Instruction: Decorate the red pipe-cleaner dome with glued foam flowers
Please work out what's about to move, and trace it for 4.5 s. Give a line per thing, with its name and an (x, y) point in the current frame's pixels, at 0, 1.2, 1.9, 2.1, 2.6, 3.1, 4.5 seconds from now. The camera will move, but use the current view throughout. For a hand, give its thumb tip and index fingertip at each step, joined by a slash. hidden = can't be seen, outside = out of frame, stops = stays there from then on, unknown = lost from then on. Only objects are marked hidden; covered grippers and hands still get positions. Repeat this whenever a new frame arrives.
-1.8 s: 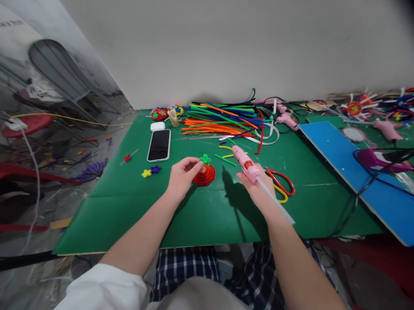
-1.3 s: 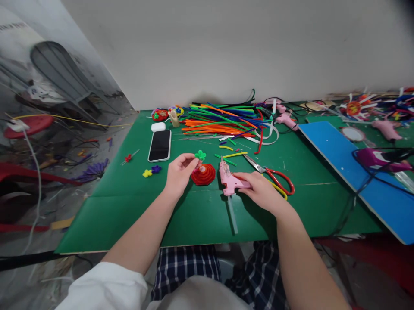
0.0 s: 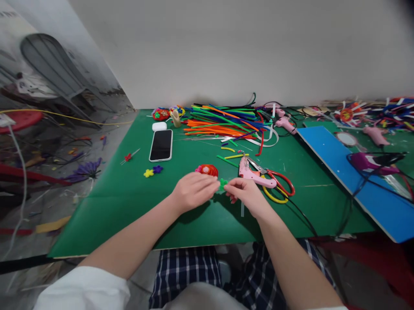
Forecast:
pink hot glue gun: (250, 174) (250, 174) (250, 174) (250, 174) (250, 174) (250, 174) (268, 165)
green foam flower: (223, 183) (203, 180) (204, 179) (206, 179) (205, 182) (206, 182) (205, 179)
short yellow pipe-cleaner piece: (235, 156) (235, 156) (235, 156) (235, 156) (235, 156) (235, 156) (253, 146)
left hand: (210, 187)/(217, 181) (200, 166)/(207, 164) (204, 173)/(208, 166) (205, 180)/(210, 165) (204, 176)/(209, 161) (207, 181)/(211, 163) (213, 154)/(216, 147)
right hand: (225, 187)/(226, 190) (205, 180)/(206, 186) (207, 180)/(208, 188) (207, 180)/(208, 188) (215, 181)/(214, 192) (234, 195)/(232, 205) (268, 184)/(266, 168)

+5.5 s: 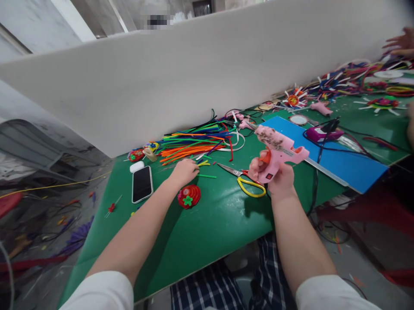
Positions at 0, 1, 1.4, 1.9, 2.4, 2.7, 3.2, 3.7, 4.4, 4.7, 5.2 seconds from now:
pink hot glue gun: (279, 151) (282, 151) (281, 151) (279, 152) (272, 152) (262, 153) (260, 152) (262, 151) (245, 156) (228, 163) (221, 168)
red pipe-cleaner dome: (190, 195) (191, 195) (192, 194) (192, 195) (194, 193) (197, 190) (196, 191) (179, 195) stops
green foam flower: (188, 201) (190, 202) (190, 201) (190, 204) (189, 198) (188, 194) (182, 194) (176, 194) stops
purple foam flower: (143, 209) (143, 209) (143, 209) (143, 209) (143, 209) (143, 209) (143, 209) (155, 201) (175, 186) (209, 182) (210, 183)
short yellow pipe-cleaner piece: (202, 164) (188, 169) stops
left hand: (201, 171)/(203, 171) (189, 197)/(190, 184) (192, 199)/(192, 185) (194, 196)/(187, 178) (197, 199)/(191, 180) (196, 197)/(193, 171) (200, 197)/(195, 171) (149, 198)/(149, 194) (174, 187)/(171, 182) (208, 182)/(208, 178) (210, 186)/(210, 183)
right hand: (279, 163)/(257, 158) (283, 168)/(262, 155) (281, 166)/(254, 154) (280, 165)/(254, 156) (274, 166)/(253, 157) (265, 163)/(242, 158) (264, 163)/(242, 158) (268, 160)/(246, 157) (226, 180)/(231, 171) (212, 182)/(219, 175) (214, 184)/(217, 179)

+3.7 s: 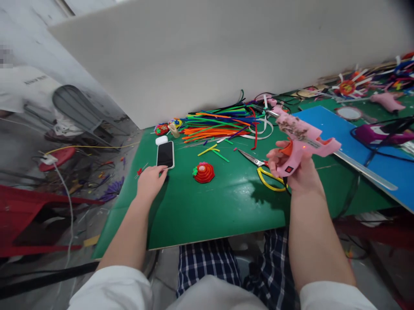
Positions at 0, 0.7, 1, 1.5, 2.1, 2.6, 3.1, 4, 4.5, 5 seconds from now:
pink hot glue gun: (301, 140) (276, 144) (252, 149) (242, 154) (236, 158) (242, 154) (244, 153) (243, 153) (239, 154) (244, 152)
purple foam flower: (178, 172) (196, 163) (230, 165) (230, 166) (229, 170) (229, 166) stops
left hand: (170, 169)/(170, 166) (195, 163)/(193, 158) (229, 165)/(228, 162) (229, 169)/(229, 166) (229, 173)/(230, 170) (230, 169)/(229, 165) (229, 169)/(230, 167) (228, 169)/(229, 167) (229, 171)/(230, 168) (228, 167)/(227, 165)
right hand: (308, 152)/(279, 145) (250, 166)/(256, 157) (233, 166)/(240, 160) (233, 169)/(238, 164) (232, 172)/(233, 165) (233, 168)/(237, 163) stops

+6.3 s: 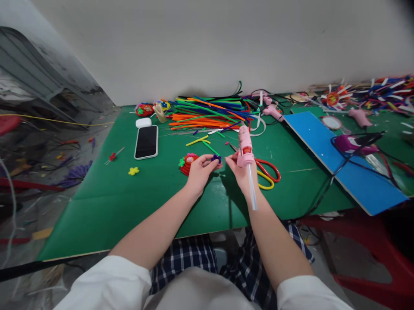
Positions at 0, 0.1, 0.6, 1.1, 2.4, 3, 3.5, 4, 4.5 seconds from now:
pink hot glue gun: (245, 147) (240, 148) (231, 151) (230, 151) (231, 152) (230, 152) (226, 157) (257, 147) (250, 161)
purple foam flower: (217, 158) (217, 158) (220, 161) (219, 162) (220, 162) (221, 162) (217, 158) (212, 153) (207, 150)
left hand: (220, 161)/(217, 159) (220, 161)/(216, 158) (220, 164)/(221, 160) (221, 164)/(220, 162) (222, 167)/(220, 157) (220, 169)/(223, 156) (220, 160)/(220, 166) (211, 154)/(211, 155) (205, 152)/(205, 154)
right hand: (227, 159)/(233, 157) (225, 161)/(231, 157) (225, 164)/(228, 159) (224, 165)/(227, 159) (224, 164)/(227, 158) (224, 165)/(227, 160) (230, 167)/(226, 158) (240, 161)/(239, 156) (245, 172)/(240, 176)

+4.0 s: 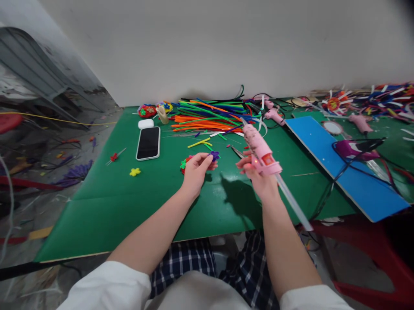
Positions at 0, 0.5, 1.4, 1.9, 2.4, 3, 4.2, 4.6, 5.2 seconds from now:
pink hot glue gun: (260, 151) (252, 165) (247, 166) (246, 167) (254, 157) (232, 172) (227, 177) stops
purple foam flower: (215, 156) (209, 153) (211, 154) (209, 154) (209, 153) (191, 156) (191, 172) (187, 167) (190, 172)
left hand: (214, 156)/(213, 158) (208, 155)/(208, 156) (209, 156)/(210, 158) (208, 155)/(208, 158) (206, 155)/(207, 158) (185, 158)/(188, 160) (186, 184)/(193, 180) (182, 169)/(182, 163) (185, 171)/(186, 173)
right hand: (242, 165)/(242, 159) (247, 176)/(242, 180) (239, 178)/(238, 177) (239, 178)/(237, 177) (242, 167)/(245, 164) (237, 182)/(236, 166) (193, 173)/(198, 178) (188, 171)/(190, 175) (196, 169)/(198, 174)

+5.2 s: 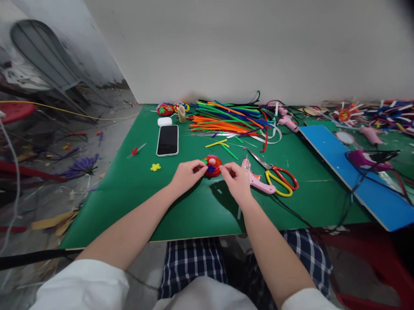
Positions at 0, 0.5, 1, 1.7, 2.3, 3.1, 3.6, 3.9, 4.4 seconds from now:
left hand: (207, 168)/(207, 171) (211, 170)/(209, 173) (210, 170)/(209, 172) (210, 168)/(210, 170) (208, 168)/(210, 154) (194, 163)/(201, 159) (195, 163)/(203, 164) stops
right hand: (222, 167)/(221, 173) (223, 166)/(222, 172) (223, 169)/(216, 164) (219, 173)/(211, 172) (219, 173)/(210, 171) (226, 170)/(218, 169) (214, 169)/(211, 153) (213, 171)/(205, 151) (213, 172)/(205, 154)

